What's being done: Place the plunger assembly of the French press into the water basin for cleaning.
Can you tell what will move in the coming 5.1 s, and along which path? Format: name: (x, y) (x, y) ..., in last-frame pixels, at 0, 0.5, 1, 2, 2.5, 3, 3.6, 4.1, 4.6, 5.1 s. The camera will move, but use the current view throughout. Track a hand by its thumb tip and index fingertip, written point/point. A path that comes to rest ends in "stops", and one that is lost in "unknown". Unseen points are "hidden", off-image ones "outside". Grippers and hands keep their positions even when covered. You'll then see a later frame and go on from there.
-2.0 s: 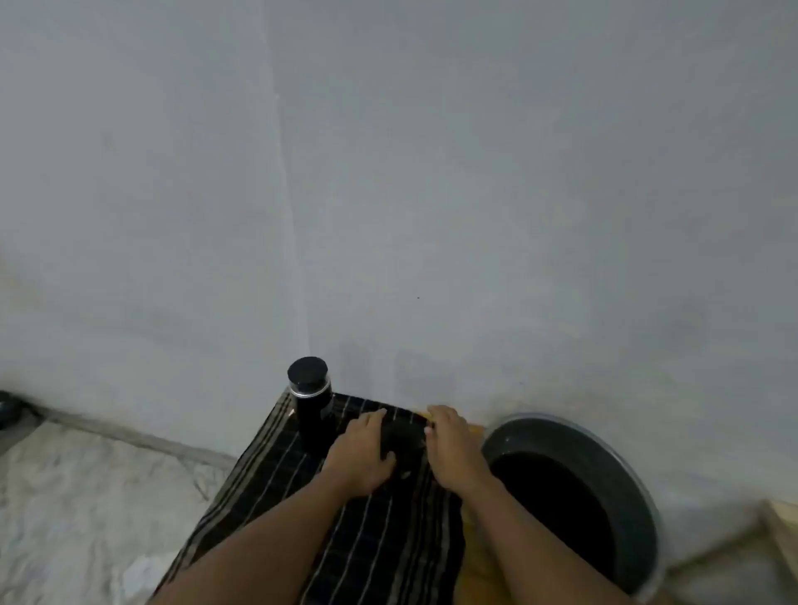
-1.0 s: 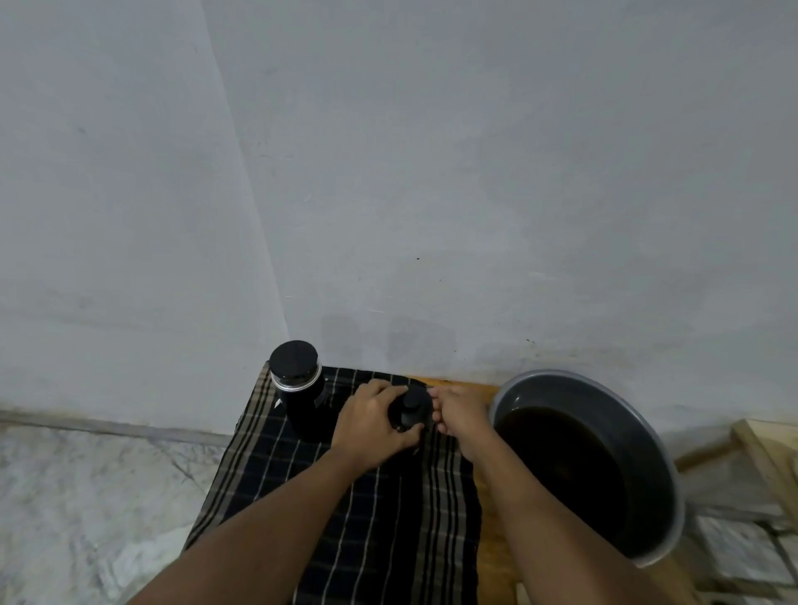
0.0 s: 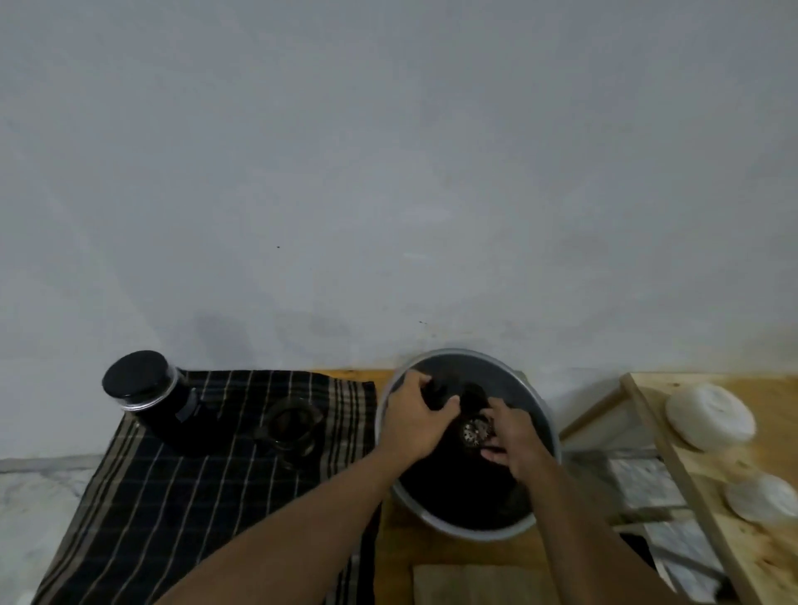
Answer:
French press plunger with black lid: (454, 412) (458, 443) (458, 443) (453, 441) (459, 440) (462, 444) (467, 444) (460, 437) (461, 434) (465, 433)
left hand: (456, 397)/(433, 385) (447, 435)/(435, 455) (447, 428)/(437, 457) (445, 426)/(428, 438) (449, 428)/(425, 438) (454, 433)/(438, 439) (447, 431)/(443, 459) (469, 432)/(450, 430) (469, 445)/(450, 425) (457, 429)/(444, 439)
right hand: (487, 400)/(475, 412) (492, 426)/(482, 439) (474, 421)/(467, 424) (464, 418)/(467, 426) (476, 407)/(470, 422) (477, 416)/(479, 430) (484, 432)/(475, 437) (475, 421)/(478, 447) (474, 426)/(468, 434) (478, 412)/(470, 421)

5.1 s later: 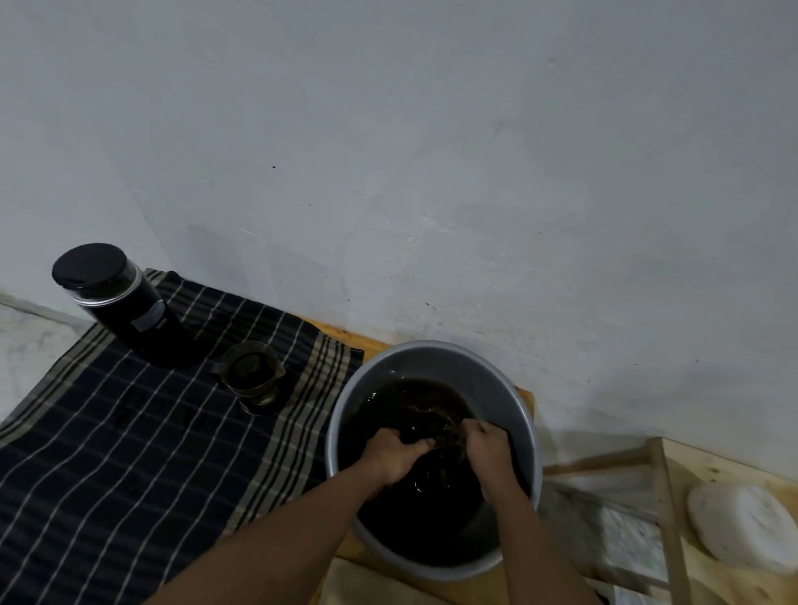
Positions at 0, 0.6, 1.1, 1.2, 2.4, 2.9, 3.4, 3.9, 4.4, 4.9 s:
French press plunger with black lid: (440, 442) (436, 421) (434, 442) (432, 444) (437, 438) (437, 439) (431, 458) (442, 446) (434, 429) (432, 434)
left hand: (430, 436)/(415, 439) (442, 447)/(420, 399) (430, 461)/(411, 424) (427, 465)/(410, 428) (410, 426)/(415, 449) (404, 430)/(414, 445) (402, 439)/(414, 464) (428, 434)/(417, 449) (415, 424)/(415, 436) (421, 429)/(408, 431)
right hand: (462, 424)/(450, 432) (455, 425)/(443, 411) (470, 435)/(459, 432) (466, 423)/(458, 418) (423, 434)/(408, 441) (426, 439)/(426, 437) (448, 441)/(443, 431) (416, 438)/(413, 453) (425, 433)/(424, 439) (443, 435)/(429, 441)

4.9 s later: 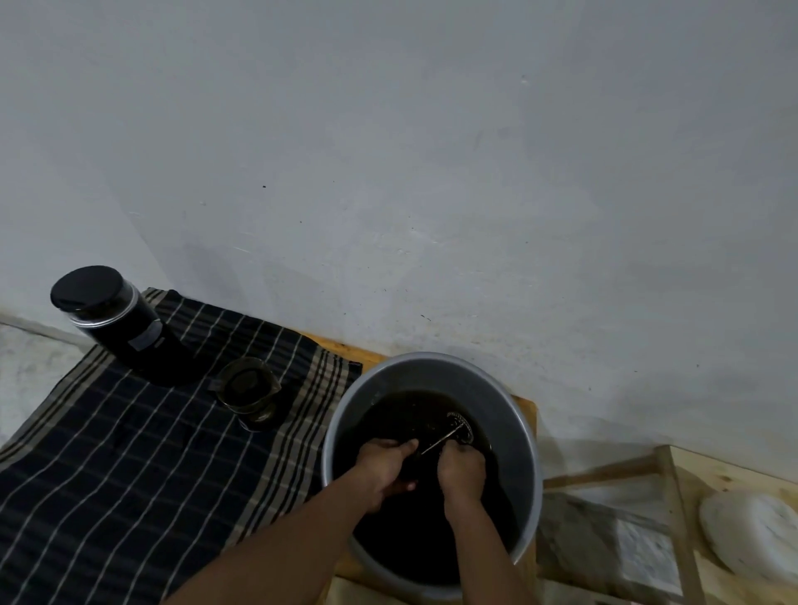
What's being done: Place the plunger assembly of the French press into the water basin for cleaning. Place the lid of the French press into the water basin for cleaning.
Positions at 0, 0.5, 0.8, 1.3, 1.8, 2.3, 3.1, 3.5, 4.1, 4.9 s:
French press plunger with black lid: (431, 447) (430, 446) (431, 441) (426, 429) (424, 433) (412, 442) (424, 434) (419, 416) (266, 446) (207, 490)
left hand: (420, 442)/(407, 444) (430, 474)/(401, 445) (435, 475)/(398, 444) (424, 452)/(398, 417) (401, 456)/(415, 399) (404, 472)/(387, 431) (415, 453)/(393, 407) (395, 424)/(382, 391) (241, 447)/(233, 407) (193, 411)/(188, 378)
right hand: (443, 447)/(428, 455) (446, 440)/(435, 450) (431, 446)/(421, 454) (456, 432)/(461, 448) (447, 420)/(437, 408) (441, 408)/(443, 393) (463, 417)/(454, 406) (460, 425)/(467, 406) (305, 460)/(319, 436) (235, 424)/(287, 388)

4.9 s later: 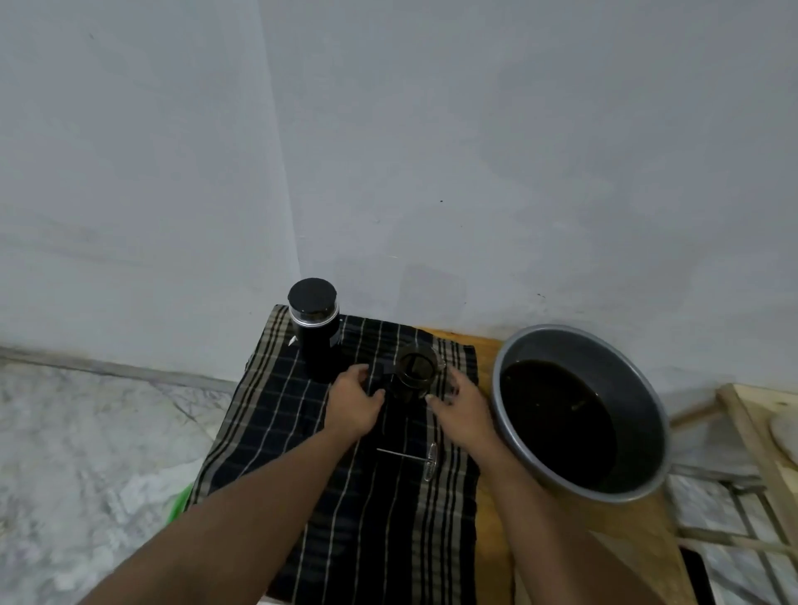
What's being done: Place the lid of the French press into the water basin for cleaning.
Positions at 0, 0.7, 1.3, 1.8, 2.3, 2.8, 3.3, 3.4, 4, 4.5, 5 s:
glass French press carafe with black frame: (413, 375) (513, 357) (542, 414) (569, 413) (565, 404) (561, 406) (551, 388) (553, 389) (570, 411) (566, 393) (564, 378)
left hand: (383, 390)/(365, 366) (512, 388)/(508, 326) (538, 432)/(529, 391) (554, 424)/(565, 389) (566, 384)/(541, 396) (545, 378)/(547, 411) (545, 352)/(537, 380) (544, 357)/(535, 383) (553, 391)/(522, 385) (535, 363)/(529, 395) (595, 354)/(562, 327)
right hand: (424, 394)/(449, 363) (540, 331)/(534, 350) (561, 390)/(548, 419) (597, 401)/(596, 400) (587, 383)/(577, 395) (584, 367)/(575, 378) (583, 384)/(569, 404) (585, 387)/(574, 392) (609, 412)/(602, 416) (600, 361)/(604, 371) (585, 395)/(560, 400)

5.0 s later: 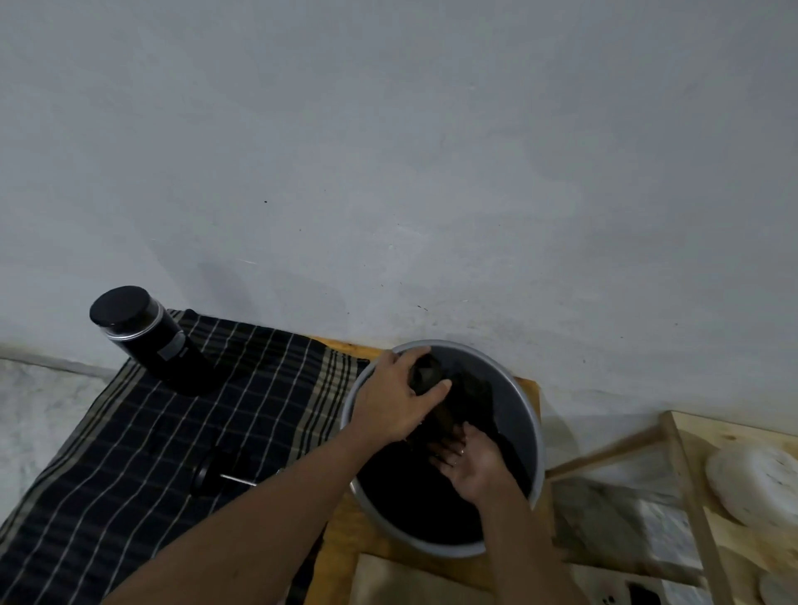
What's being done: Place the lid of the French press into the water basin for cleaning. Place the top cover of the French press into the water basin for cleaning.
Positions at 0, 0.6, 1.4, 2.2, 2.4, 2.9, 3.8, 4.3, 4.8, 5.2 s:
glass French press carafe with black frame: (438, 402) (428, 394) (427, 415) (427, 398) (426, 399) (435, 402) (436, 393) (301, 329) (278, 372) (272, 369)
left hand: (445, 379)/(424, 345) (444, 412)/(398, 348) (404, 389)/(392, 400) (395, 388)/(417, 432) (394, 394)/(416, 437) (441, 377)/(415, 368) (453, 412)/(429, 361) (309, 349)/(291, 300) (258, 362)/(265, 349) (205, 371)/(197, 392)
right hand: (464, 422)/(439, 426) (465, 392)/(450, 396) (460, 410)/(451, 427) (433, 375)/(453, 372) (436, 376)/(454, 371) (465, 414)/(447, 411) (418, 423)/(438, 388) (275, 368)/(291, 324) (257, 395)/(285, 368) (298, 350)/(303, 331)

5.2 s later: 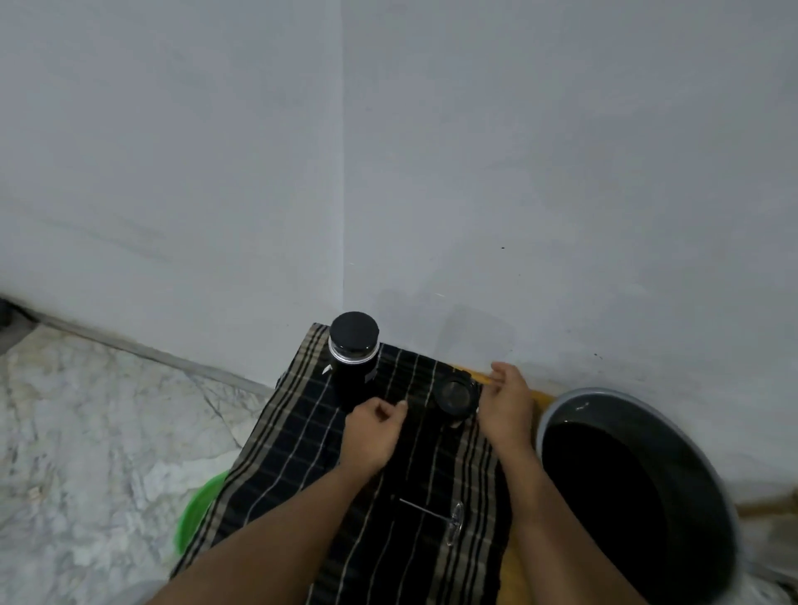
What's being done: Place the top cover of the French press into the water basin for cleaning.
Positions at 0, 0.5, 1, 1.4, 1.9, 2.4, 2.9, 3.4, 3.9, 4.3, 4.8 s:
round black top cover: (354, 332) (350, 331) (354, 335) (354, 336) (358, 335) (378, 322) (572, 422) (591, 499) (589, 488) (589, 505) (599, 493)
left hand: (403, 398)/(396, 418) (371, 367)/(347, 315) (389, 363)/(343, 328) (386, 360)/(351, 321) (388, 359)/(338, 309) (403, 338)/(380, 303) (573, 390)/(571, 423) (574, 468)/(569, 483) (582, 481)/(576, 491) (588, 485)/(574, 497) (591, 484)/(589, 481)
right hand: (493, 388)/(491, 368) (334, 346)/(354, 318) (336, 351)/(363, 324) (333, 352)/(355, 327) (366, 314)/(369, 318) (401, 294)/(394, 302) (595, 405)/(605, 433) (619, 490)/(619, 502) (599, 498)/(599, 481) (611, 493)/(612, 514) (617, 484)/(609, 474)

